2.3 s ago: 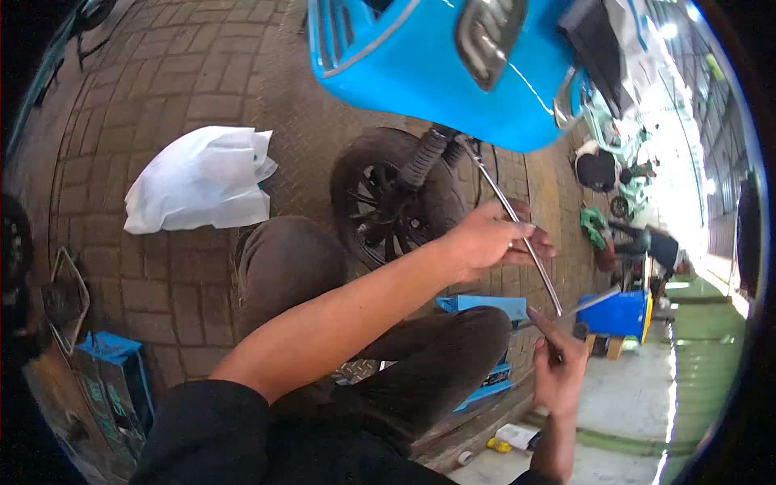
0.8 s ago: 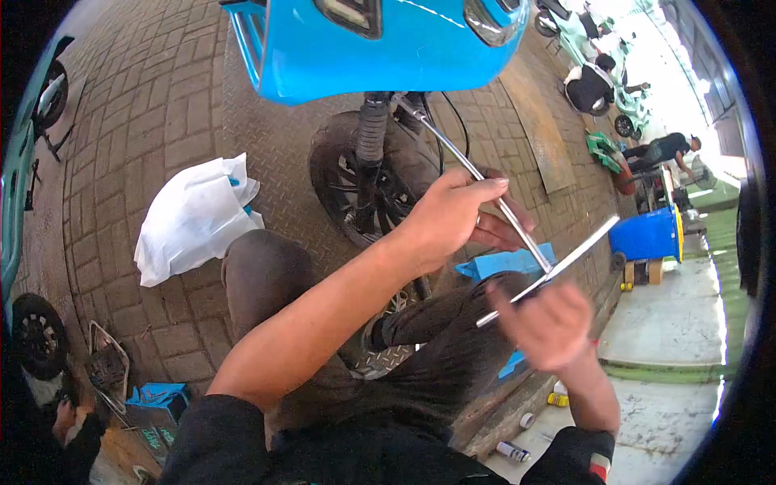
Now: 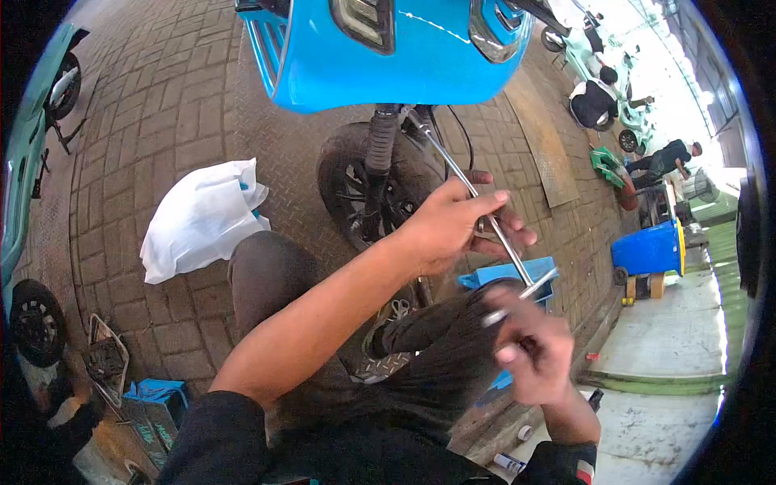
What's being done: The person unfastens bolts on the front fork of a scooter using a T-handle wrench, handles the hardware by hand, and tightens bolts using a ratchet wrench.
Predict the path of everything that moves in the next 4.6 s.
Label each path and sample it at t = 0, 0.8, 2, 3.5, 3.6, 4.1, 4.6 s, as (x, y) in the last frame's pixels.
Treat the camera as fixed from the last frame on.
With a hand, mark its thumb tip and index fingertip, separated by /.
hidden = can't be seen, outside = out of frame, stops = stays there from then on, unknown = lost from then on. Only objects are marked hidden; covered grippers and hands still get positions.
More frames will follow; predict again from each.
chrome T-handle socket wrench: (484, 210) (486, 202) (469, 212) (377, 217) (372, 215) (357, 207) (363, 205)
left hand: (501, 192)/(496, 188) (503, 196)/(495, 185) (482, 179)/(476, 174) (393, 195)/(394, 187) (387, 193)/(388, 184) (370, 189)/(371, 181) (377, 188)/(376, 181)
right hand: (484, 352)/(488, 298) (555, 276)/(533, 277) (602, 268)/(597, 264) (407, 124)/(418, 118) stops

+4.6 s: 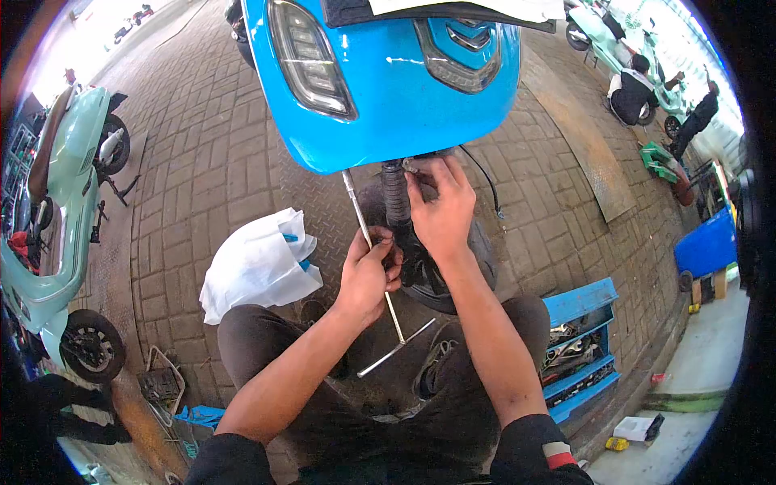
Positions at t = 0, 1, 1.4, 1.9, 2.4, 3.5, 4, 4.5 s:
chrome T-handle socket wrench: (377, 259) (371, 262) (369, 261) (367, 263) (360, 261) (355, 267) (363, 266) (362, 265)
small steel bolt: (410, 167) (408, 167) (408, 166) (410, 166) (390, 196) (409, 253) (412, 259) (423, 251)
left hand: (389, 242)/(389, 235) (382, 244)/(384, 237) (385, 243)/(385, 238) (383, 243)/(383, 236) (382, 237)/(384, 232) (406, 262)/(403, 251) (408, 271)/(404, 255) (404, 279)/(397, 263)
right hand: (412, 177)/(419, 167) (412, 181)/(416, 173) (409, 175)/(419, 172) (410, 178)/(420, 174) (404, 197)/(409, 193) (418, 253)/(417, 248) (421, 252)/(421, 251) (437, 242)/(437, 243)

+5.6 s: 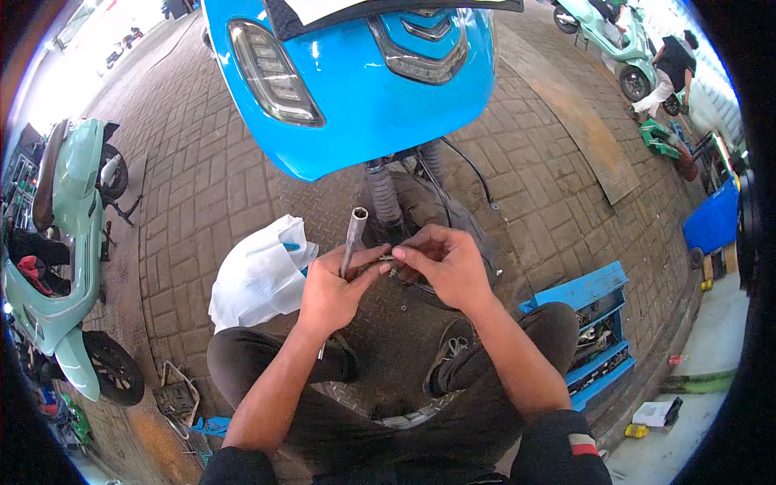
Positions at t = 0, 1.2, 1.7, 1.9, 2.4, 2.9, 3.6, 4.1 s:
chrome T-handle socket wrench: (346, 264) (341, 257) (342, 259) (342, 258) (341, 259) (388, 254) (450, 234) (453, 235)
small steel bolt: (388, 257) (390, 162) (387, 162) (388, 159) (388, 159) hidden hidden hidden
left hand: (384, 268)/(382, 248) (383, 243)/(376, 230) (383, 248)/(378, 235) (383, 248)/(379, 234) (382, 250)/(378, 234) (393, 212)/(423, 238) (434, 197)/(465, 208) (442, 204)/(472, 217)
right hand: (400, 253)/(405, 253) (400, 172)/(403, 165) (391, 169)/(401, 171) (391, 168)/(404, 168) (390, 171)/(405, 174) (458, 372)/(447, 318) (495, 319)/(504, 298) (500, 309)/(500, 289)

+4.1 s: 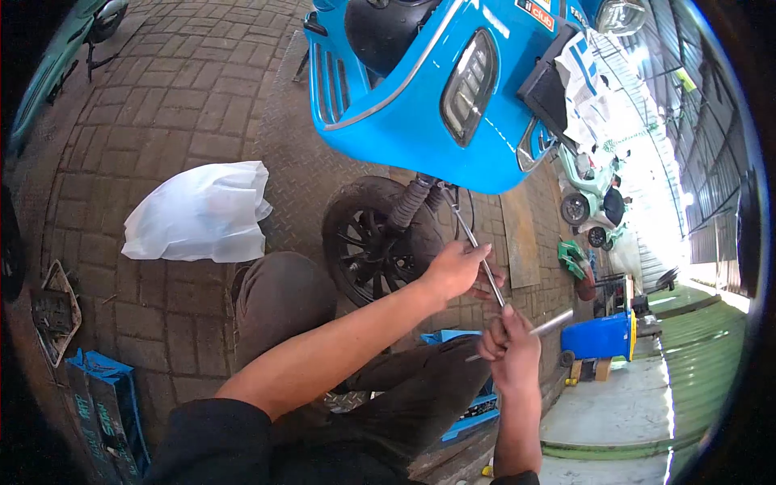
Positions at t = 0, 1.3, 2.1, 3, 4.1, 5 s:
chrome T-handle socket wrench: (484, 263) (487, 265) (492, 256) (489, 264) (523, 352) (518, 292)
left hand: (486, 241)/(492, 257) (490, 236)/(488, 249) (492, 232)/(486, 246) (489, 241)/(480, 251) (434, 294)/(453, 287) (464, 318)/(454, 305)
right hand: (507, 318)/(504, 307) (545, 353)/(543, 343) (556, 343)/(555, 336) (525, 339)/(527, 328) (535, 388)/(517, 384) (520, 321)/(528, 313)

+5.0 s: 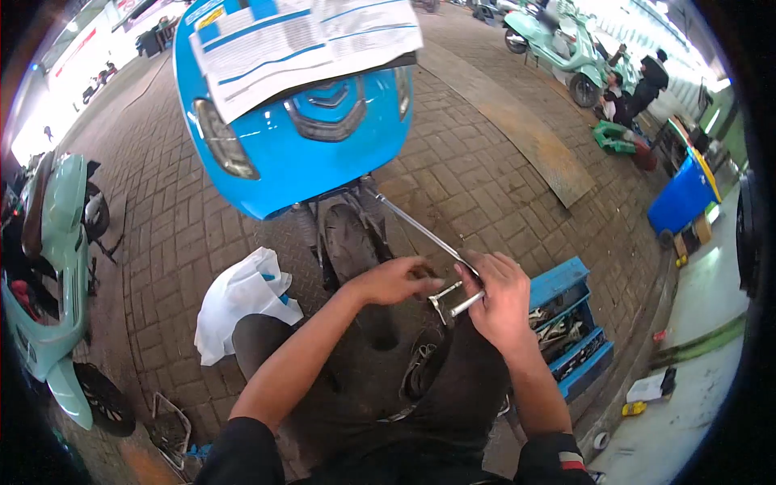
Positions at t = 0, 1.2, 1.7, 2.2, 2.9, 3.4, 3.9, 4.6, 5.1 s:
chrome T-handle socket wrench: (439, 242) (432, 210) (438, 216) (440, 215) (413, 243) (392, 275) (332, 245) (348, 241) (344, 239)
small steel bolt: hidden hidden hidden hidden hidden (374, 191) (385, 224) (396, 241) (402, 229)
left hand: (435, 291)/(430, 281) (440, 202)/(449, 215) (432, 195)/(446, 202) (434, 192)/(443, 189) (415, 216)/(429, 213) (405, 255)/(416, 252) (378, 229)/(371, 212) (390, 252)/(386, 240) (384, 249)/(380, 237)
right hand: (465, 271)/(471, 257) (477, 240)/(472, 233) (513, 289)/(504, 259) (543, 242)/(548, 223) (385, 181)/(386, 182) (377, 185)/(377, 184) (397, 225)/(393, 219) (405, 236)/(402, 239) (413, 227)/(409, 227)

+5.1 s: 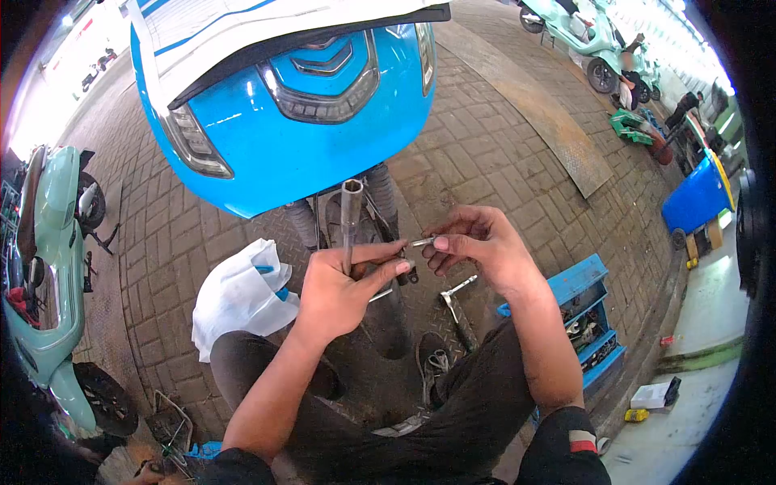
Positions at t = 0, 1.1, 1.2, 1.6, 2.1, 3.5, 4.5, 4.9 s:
chrome T-handle socket wrench: (348, 252) (343, 268) (344, 268) (336, 267) (334, 264) (343, 276) (330, 284) (329, 282)
small steel bolt: (423, 241) (407, 242) (407, 241) (402, 242) (378, 171) hidden hidden hidden
left hand: (399, 267)/(394, 249) (390, 253)/(391, 239) (390, 253)/(390, 238) (390, 248)/(386, 237) (382, 246)/(374, 237) (381, 257)/(376, 250) (374, 272)/(370, 263) (374, 273)/(370, 265)
right hand: (439, 241)/(432, 238) (423, 251)/(421, 239) (423, 252)/(423, 238) (416, 242)/(411, 237) (387, 177)/(391, 172) (379, 172)/(387, 173) (382, 169)/(389, 167) (380, 172)/(388, 155)

